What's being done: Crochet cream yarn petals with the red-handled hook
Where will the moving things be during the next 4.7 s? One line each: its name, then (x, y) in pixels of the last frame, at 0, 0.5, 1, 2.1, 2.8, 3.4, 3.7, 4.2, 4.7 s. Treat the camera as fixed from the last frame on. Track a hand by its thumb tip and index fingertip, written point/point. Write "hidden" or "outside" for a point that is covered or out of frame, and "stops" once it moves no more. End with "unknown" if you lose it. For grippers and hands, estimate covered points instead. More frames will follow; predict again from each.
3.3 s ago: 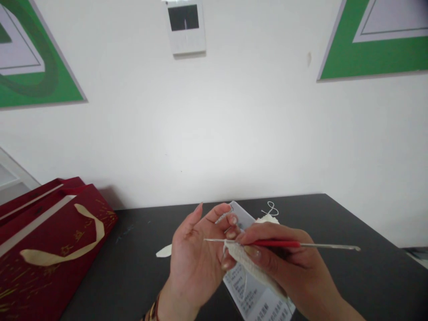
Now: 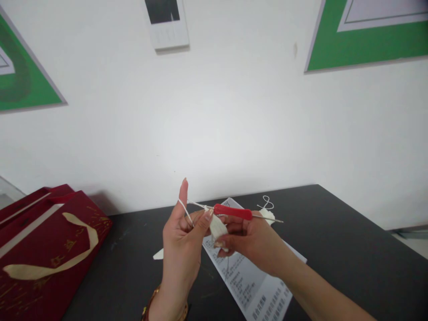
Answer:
red-handled crochet hook: (233, 212) (219, 201) (220, 207) (225, 211) (211, 206) (213, 210) (212, 206) (202, 193) hidden
cream crochet petal in progress: (218, 230) (210, 221) (209, 218) (210, 229) (195, 224) (200, 228) (198, 228) (198, 218) (214, 216)
left hand: (212, 207)/(184, 181) (199, 202)/(166, 182) (207, 207)/(164, 181) (206, 204)/(172, 181) (190, 201)/(156, 177) (196, 203)/(160, 179) (195, 202)/(160, 178) (186, 198)/(159, 181) (207, 204)/(195, 186)
right hand: (212, 246)/(210, 227) (208, 253)/(212, 250) (206, 239)/(221, 252) (193, 274)/(199, 247) (185, 276)/(189, 305) (205, 263)/(198, 268) (199, 271)/(196, 283) (206, 261)/(203, 272) (208, 222)/(209, 226)

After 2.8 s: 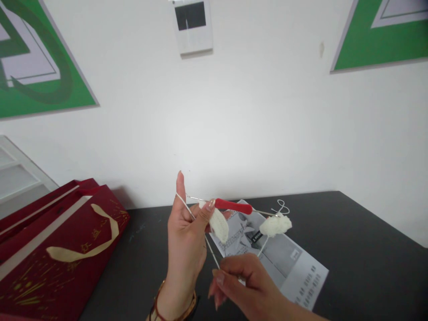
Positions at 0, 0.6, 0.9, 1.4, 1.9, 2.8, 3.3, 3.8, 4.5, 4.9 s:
red-handled crochet hook: (233, 206) (237, 210) (236, 207) (224, 193) hidden hidden hidden hidden hidden hidden
cream crochet petal in progress: (218, 223) (224, 227) (222, 227) (220, 217) (235, 216) (231, 199) (243, 202) (234, 201) (223, 200) (227, 200)
thin metal wire: hidden hidden hidden hidden hidden (254, 177) (254, 175) (255, 173) (233, 170) (241, 171)
left hand: (215, 200)/(180, 175) (220, 202)/(184, 177) (220, 201)/(183, 176) (209, 197)/(182, 179) (230, 204)/(215, 186) (232, 201)/(231, 198) (235, 204)/(236, 199) unknown
right hand: (210, 273)/(212, 302) (228, 262)/(221, 266) (223, 269)/(219, 282) (230, 260)/(227, 271) (231, 221)/(229, 226) (244, 217)/(241, 212) (245, 217)/(244, 221) (240, 240)/(234, 248) (235, 278)/(225, 268) (238, 242)/(241, 236)

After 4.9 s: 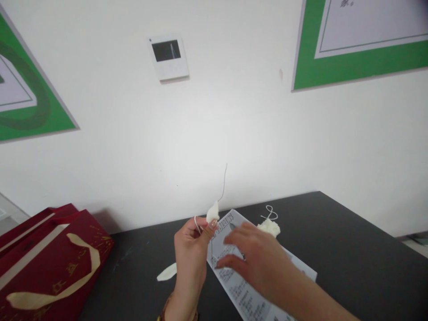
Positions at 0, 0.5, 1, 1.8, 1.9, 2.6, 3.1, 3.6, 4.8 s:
cream crochet petal in progress: (213, 213) (235, 222) (242, 225) (241, 234) (241, 235) (205, 214) (206, 212) (192, 223) (226, 229)
thin metal wire: (224, 183) (242, 190) (253, 187) (248, 191) (249, 191) (205, 182) (207, 179) (186, 190) (241, 204)
left hand: (212, 219)/(213, 218) (236, 233)/(232, 240) (246, 236)/(240, 245) (245, 233)/(241, 246) (246, 235)/(242, 246) (208, 213)/(204, 222) (206, 212)/(204, 215) (187, 205)/(189, 202) (233, 227)/(231, 230)
right hand: (224, 257)/(227, 250) (232, 218)/(233, 222) (239, 208)/(242, 215) (236, 208)/(234, 220) (237, 206)/(234, 220) (212, 249)/(219, 260) (218, 258)/(215, 242) (219, 277)/(221, 287) (246, 210)/(245, 217)

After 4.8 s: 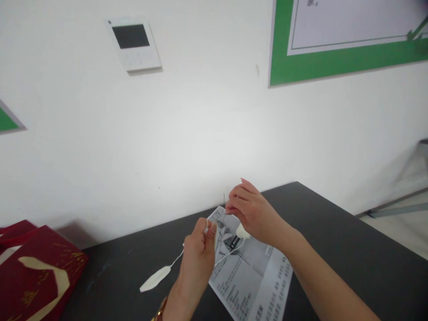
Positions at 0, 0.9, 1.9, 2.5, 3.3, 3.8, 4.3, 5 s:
cream crochet petal in progress: (211, 228) (193, 227) (192, 230) (208, 233) (211, 230) (209, 235) (209, 239) (203, 228)
thin metal wire: (224, 202) (188, 198) (186, 199) (209, 200) (226, 195) (226, 202) hidden hidden
left hand: (217, 225)/(216, 229) (188, 214)/(191, 225) (186, 214)/(190, 231) (207, 220)/(209, 227) (225, 233)/(223, 234) (221, 240)/(212, 262) (214, 244)/(210, 256) (189, 218)/(191, 228)
right hand: (229, 207)/(228, 215) (200, 228)/(202, 218) (195, 251)/(199, 259) (207, 214)/(210, 223) (212, 207)/(214, 217) (221, 199)/(221, 211) (226, 210)/(222, 203) (205, 233)/(211, 247)

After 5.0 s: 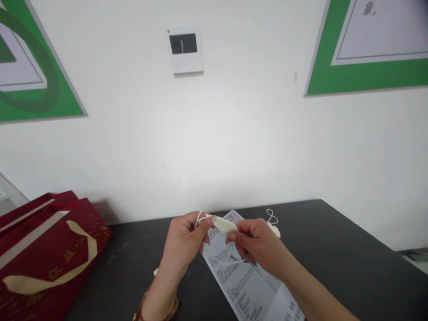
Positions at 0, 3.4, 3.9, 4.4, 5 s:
red-handled crochet hook: hidden hidden hidden (287, 270) (270, 261)
cream crochet petal in progress: (225, 226) (228, 247) (227, 252) (226, 256) (224, 254)
left hand: (213, 214)/(213, 225) (234, 219)/(229, 209) (235, 222)/(222, 213) (230, 222)/(222, 216) (232, 220)/(222, 211)

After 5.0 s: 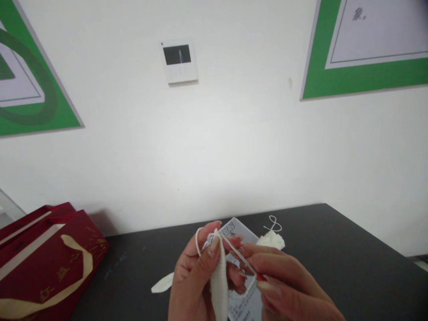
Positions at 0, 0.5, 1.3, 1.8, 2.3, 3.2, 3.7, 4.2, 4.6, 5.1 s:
red-handled crochet hook: (269, 289) (282, 285) (306, 277) (278, 265) (279, 264) (266, 230) (308, 242) (285, 241) (270, 241) (269, 238)
cream crochet petal in progress: (219, 278) (214, 279) (216, 274) (236, 267) (241, 271) (242, 290) (241, 276) (233, 273) (250, 294) (253, 306)
left hand: (228, 238)/(217, 226) (222, 234)/(223, 234) (215, 236)/(206, 222) (236, 244)/(217, 220) (245, 246)/(225, 219) (253, 255)/(243, 230) (246, 249)/(235, 239) (238, 245)/(224, 235) (262, 264)/(241, 224) (265, 268)/(239, 223)

